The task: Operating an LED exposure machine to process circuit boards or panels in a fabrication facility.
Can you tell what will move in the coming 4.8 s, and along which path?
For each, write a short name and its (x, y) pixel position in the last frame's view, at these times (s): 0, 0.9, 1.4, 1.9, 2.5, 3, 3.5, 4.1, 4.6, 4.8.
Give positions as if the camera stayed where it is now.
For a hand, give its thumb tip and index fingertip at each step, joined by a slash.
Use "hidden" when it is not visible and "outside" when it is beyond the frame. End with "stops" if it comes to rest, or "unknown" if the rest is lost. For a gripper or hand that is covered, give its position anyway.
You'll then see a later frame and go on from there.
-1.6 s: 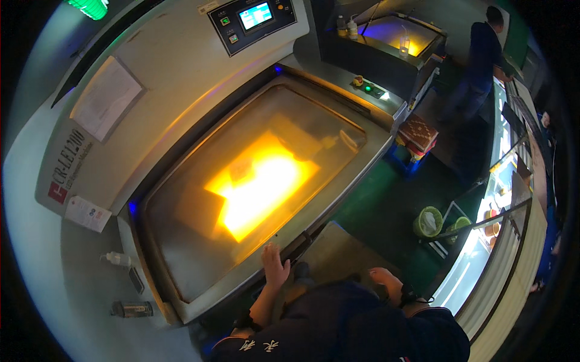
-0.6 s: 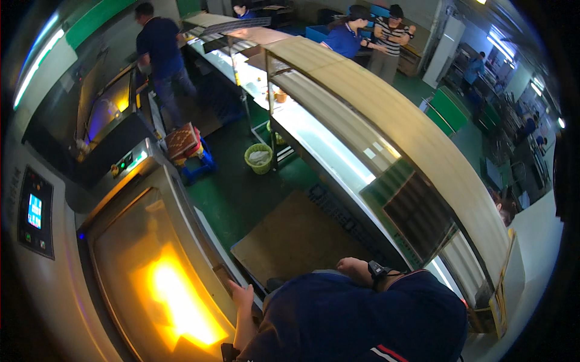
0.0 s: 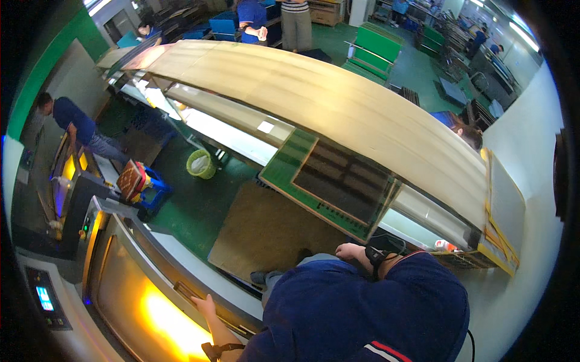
left hand: (209, 296)/(190, 297) (209, 298)/(193, 299) (208, 308)/(200, 315) (204, 312)/(201, 317) (209, 278)/(214, 301) (206, 311)/(208, 324) (214, 320)/(213, 335) (199, 318)/(200, 334) (208, 312)/(215, 332) (202, 290)/(214, 312)
right hand: (337, 255)/(337, 255) (294, 245)/(298, 242) (213, 241)/(212, 240) (138, 274)/(133, 276) (160, 280)/(156, 284) (162, 260)/(153, 265) (168, 283)/(162, 290) (169, 296)/(162, 291) (170, 286)/(165, 293) (155, 270)/(152, 276)

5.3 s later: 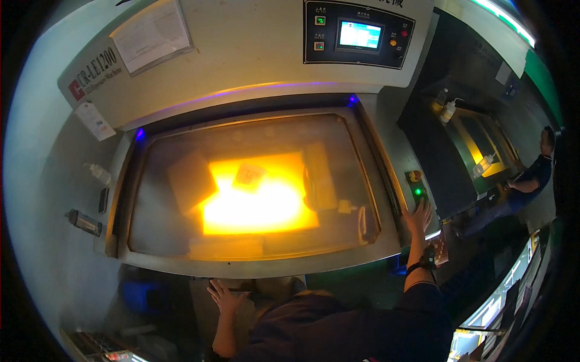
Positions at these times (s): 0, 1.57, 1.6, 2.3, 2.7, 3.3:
right hand: (406, 210)/(423, 196) (408, 208)/(428, 201) (408, 208)/(428, 202) (408, 206)/(431, 201) (314, 234)/(326, 216) (288, 244)/(299, 227)

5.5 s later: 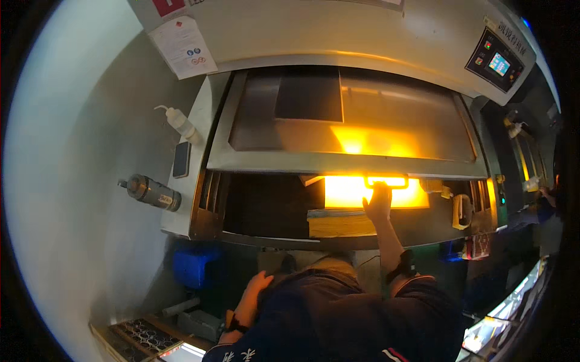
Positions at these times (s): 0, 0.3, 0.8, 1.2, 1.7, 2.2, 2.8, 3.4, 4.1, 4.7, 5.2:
glass exposure frame lid with black handle: (353, 118) (359, 137) (357, 166) (371, 163) (386, 120) (368, 67) (338, 75) stops
dark copper-edged circuit panel: (310, 92) (310, 92) (310, 92) (310, 92) (315, 167) (322, 139) (316, 155) (367, 338) outside hidden hidden
left hand: (273, 275)/(265, 269) (248, 274)/(244, 270) (284, 244)/(290, 233) (299, 184)/(281, 168) (280, 177)/(251, 164) (268, 169)/(257, 172) (279, 227)/(276, 202) (283, 232)/(289, 208) (307, 357)/(323, 355) outside outside
right hand: (364, 197)/(374, 181) (367, 229)/(381, 229) (384, 261)/(403, 258) (420, 241)/(439, 222) (474, 175)/(492, 177) (491, 127)/(507, 112) (358, 189)/(368, 198) (346, 346)/(343, 340) outside outside outside

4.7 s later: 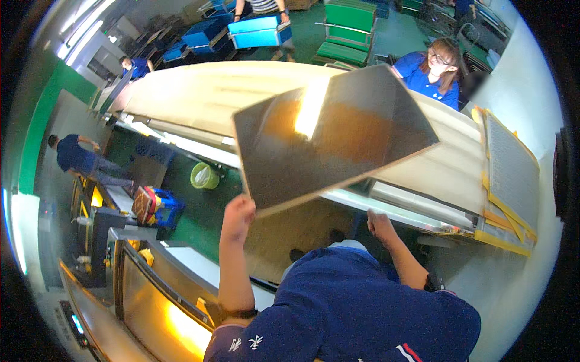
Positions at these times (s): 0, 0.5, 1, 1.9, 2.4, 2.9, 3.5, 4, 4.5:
glass exposure frame lid with black handle: (95, 321) (95, 321) (95, 321) outside outside (214, 352) (230, 331) stops
dark copper-edged circuit panel: (331, 136) (282, 183) (203, 350) outside outside stops
long yellow squeegee: (205, 310) (205, 310) (205, 310) (205, 310) (205, 310) (205, 310) (205, 310) (231, 313) (181, 227)
left hand: (247, 202)/(251, 199) (213, 222)/(220, 215) (247, 354)/(246, 352) (236, 348)/(233, 355) (219, 325)/(216, 326) (216, 342)/(217, 352) (221, 341)/(218, 352) unknown
right hand: (367, 211)/(370, 229) (302, 244)/(303, 236) (275, 271)/(285, 265) outside (175, 314)/(169, 315) (210, 290)/(202, 287) (213, 299)/(215, 298) (216, 285)/(216, 287) (196, 207)/(196, 207)

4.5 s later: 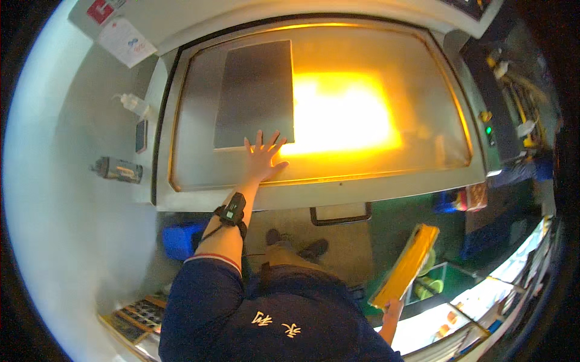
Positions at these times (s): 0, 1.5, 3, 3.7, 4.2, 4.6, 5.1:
long yellow squeegee: (405, 267) (266, 55) (280, 169) (301, 161) (311, 164) (255, 167) (267, 58)
left hand: (288, 163)/(284, 139) (232, 63)/(243, 50) (234, 181)/(252, 156) (269, 193)/(271, 171) (271, 199)/(274, 173) (210, 178)/(222, 157) (242, 84)/(242, 73)
right hand: (392, 297)/(393, 293) (298, 54)/(286, 43) (329, 176)/(312, 159) (476, 153)/(491, 148) (469, 138)/(478, 138) (379, 245)/(394, 233) (350, 234)/(359, 227)

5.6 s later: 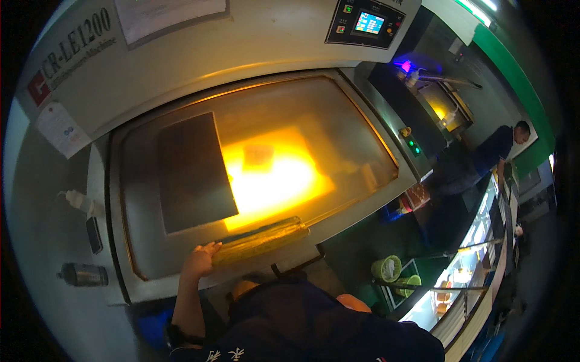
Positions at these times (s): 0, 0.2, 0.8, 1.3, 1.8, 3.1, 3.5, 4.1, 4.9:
second glass exposure frame with black handle: hidden hidden hidden (241, 144) (251, 161) (285, 172) stops
left hand: (215, 267)/(218, 244) (222, 270)/(220, 244) (247, 275)/(248, 258) (241, 261)/(237, 241) (272, 237)/(271, 222) (285, 281)/(286, 261) (285, 285)/(290, 260) (291, 279)/(287, 257) (290, 282)/(284, 267)
right hand: (336, 301)/(337, 301) (336, 265)/(336, 263) (347, 290)/(346, 288) (306, 332)/(305, 328) (282, 358)/(285, 355) unknown

